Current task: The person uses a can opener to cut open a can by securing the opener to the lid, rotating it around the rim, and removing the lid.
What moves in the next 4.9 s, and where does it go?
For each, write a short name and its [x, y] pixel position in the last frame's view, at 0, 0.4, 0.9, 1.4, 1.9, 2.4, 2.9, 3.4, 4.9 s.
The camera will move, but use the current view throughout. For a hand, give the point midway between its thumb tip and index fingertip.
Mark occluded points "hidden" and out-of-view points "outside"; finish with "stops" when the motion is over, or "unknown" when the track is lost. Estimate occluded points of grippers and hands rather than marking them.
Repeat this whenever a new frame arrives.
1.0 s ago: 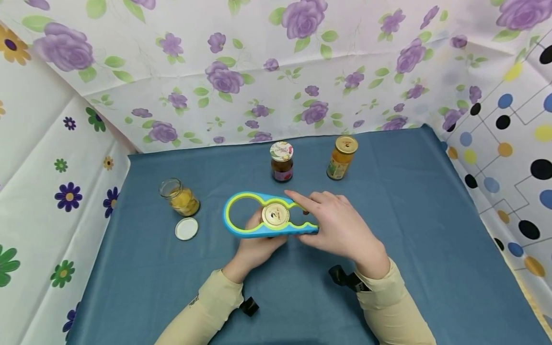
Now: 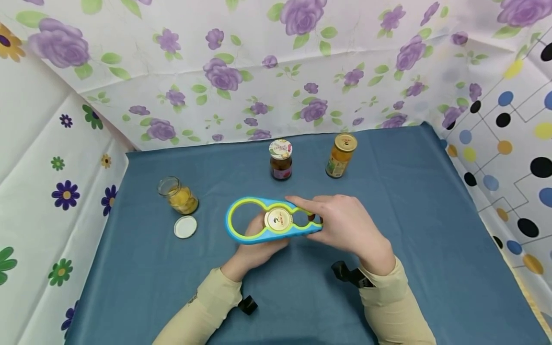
blue and green jar opener: [273, 220] [276, 228] [276, 231] [277, 233] [277, 227] [279, 223] [281, 220] [281, 218] [284, 214]
glass jar of orange fruit: [274, 224] [277, 230] [277, 232] [277, 234] [277, 229] [267, 225] [257, 216] [231, 194] [223, 187]
gold jar lid with white underside: [278, 219] [280, 226] [280, 228] [281, 230] [281, 225] [284, 221] [287, 219] [287, 218] [290, 214]
left hand: [286, 222] [291, 230] [289, 235] [291, 238] [290, 233] [283, 223] [272, 214] [244, 195] [232, 184]
right hand: [293, 216] [295, 220] [295, 223] [296, 224] [295, 220] [298, 217] [300, 214] [301, 212] [304, 210]

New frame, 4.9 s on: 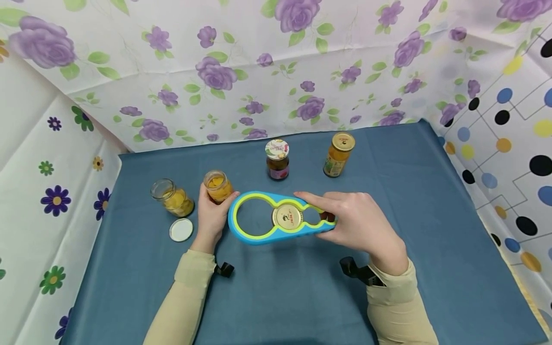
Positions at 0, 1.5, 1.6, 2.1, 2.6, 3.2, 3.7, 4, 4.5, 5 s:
blue and green jar opener: [281, 217] [278, 220] [278, 220] [280, 217] [281, 215] [279, 217] [276, 221] stops
gold jar lid with white underside: [287, 217] [284, 220] [284, 220] [287, 217] [287, 216] [284, 217] [281, 221] stops
left hand: [228, 185] [218, 180] [215, 179] [193, 180] [217, 189] [269, 202] [271, 214] stops
right hand: [302, 212] [299, 214] [299, 214] [302, 212] [301, 211] [298, 211] [295, 215] stops

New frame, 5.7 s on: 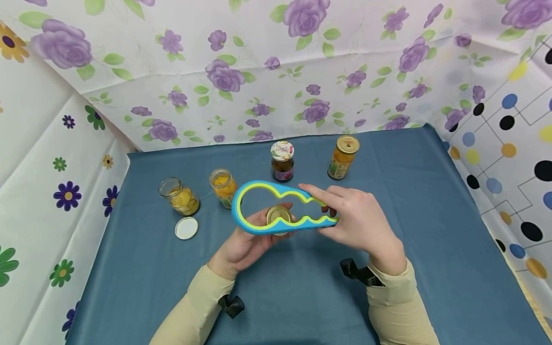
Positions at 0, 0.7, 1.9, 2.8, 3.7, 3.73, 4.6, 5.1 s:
blue and green jar opener: [283, 208] [292, 189] [291, 191] [290, 192] [292, 191] [292, 190] [341, 175] [348, 176]
gold jar lid with white underside: [279, 218] [252, 218] [232, 225] stops
left hand: [278, 209] [259, 215] [236, 223] [237, 222] [248, 215] [250, 213] [278, 166] [282, 160]
right hand: [304, 206] [313, 195] [312, 195] [310, 197] [311, 194] [312, 194] [354, 183] [362, 182]

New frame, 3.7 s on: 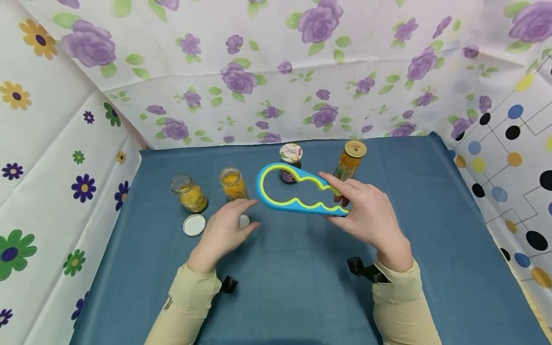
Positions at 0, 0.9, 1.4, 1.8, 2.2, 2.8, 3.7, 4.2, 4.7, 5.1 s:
blue and green jar opener: [301, 191] [348, 177] [355, 179] [349, 180] [345, 183] [336, 184] [312, 194] [310, 194] [299, 198] [295, 204]
dark jam jar with purple label: [291, 170] [291, 170] [292, 165] [292, 165] [290, 168] [290, 179] [287, 207] [288, 211] [291, 213] [299, 217]
white patterned jar lid: [291, 152] [291, 152] [291, 153] [291, 153] [290, 156] [289, 168] [288, 194] [290, 198] [291, 201] [301, 206]
left hand: [258, 212] [286, 167] [290, 161] [292, 164] [290, 165] [294, 173] [293, 197] [294, 204] [297, 204] [305, 208]
right hand: [320, 195] [361, 186] [369, 185] [364, 187] [359, 188] [352, 188] [329, 197] [327, 198] [318, 200] [313, 204]

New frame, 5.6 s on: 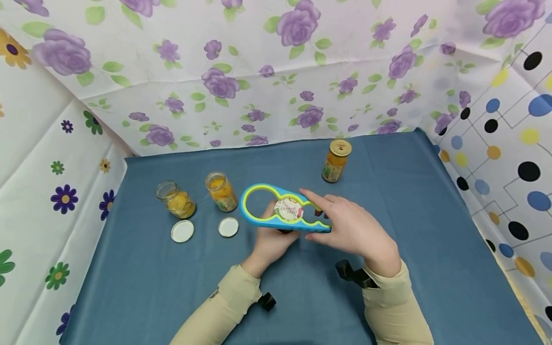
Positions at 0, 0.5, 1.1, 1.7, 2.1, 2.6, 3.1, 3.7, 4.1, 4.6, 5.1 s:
blue and green jar opener: [285, 209] [285, 208] [285, 209] [287, 210] [290, 217] [291, 220] [290, 223] [290, 223] [291, 222] [294, 212] [306, 200]
white patterned jar lid: [289, 209] [288, 208] [287, 209] [289, 211] [292, 217] [293, 220] [292, 224] [293, 224] [292, 222] [297, 213] [308, 201]
left hand: [294, 213] [293, 213] [292, 211] [294, 214] [296, 219] [299, 225] [299, 229] [299, 230] [299, 229] [298, 222] [294, 215]
right hand: [299, 214] [302, 214] [302, 215] [305, 216] [307, 219] [308, 220] [308, 222] [309, 222] [310, 220] [313, 215] [324, 206]

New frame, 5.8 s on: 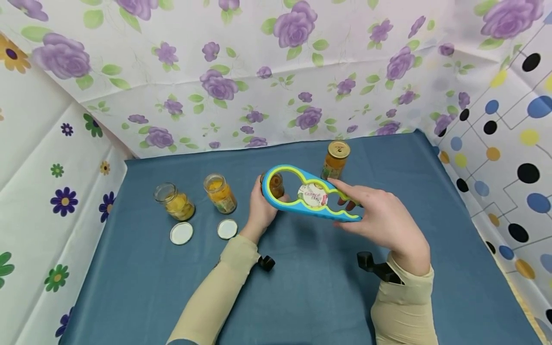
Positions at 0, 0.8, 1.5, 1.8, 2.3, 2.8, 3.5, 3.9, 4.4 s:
blue and green jar opener: [310, 195] [310, 195] [308, 196] [308, 196] [307, 197] [302, 200] [294, 209] stops
white patterned jar lid: [312, 196] [313, 196] [311, 197] [310, 197] [309, 198] [303, 201] [296, 209] [294, 213] [295, 214]
left hand: [278, 186] [276, 183] [268, 183] [264, 187] [259, 188] [263, 190] [287, 201] stops
right hand: [328, 204] [328, 203] [326, 204] [325, 204] [324, 205] [320, 206] [313, 212] stops

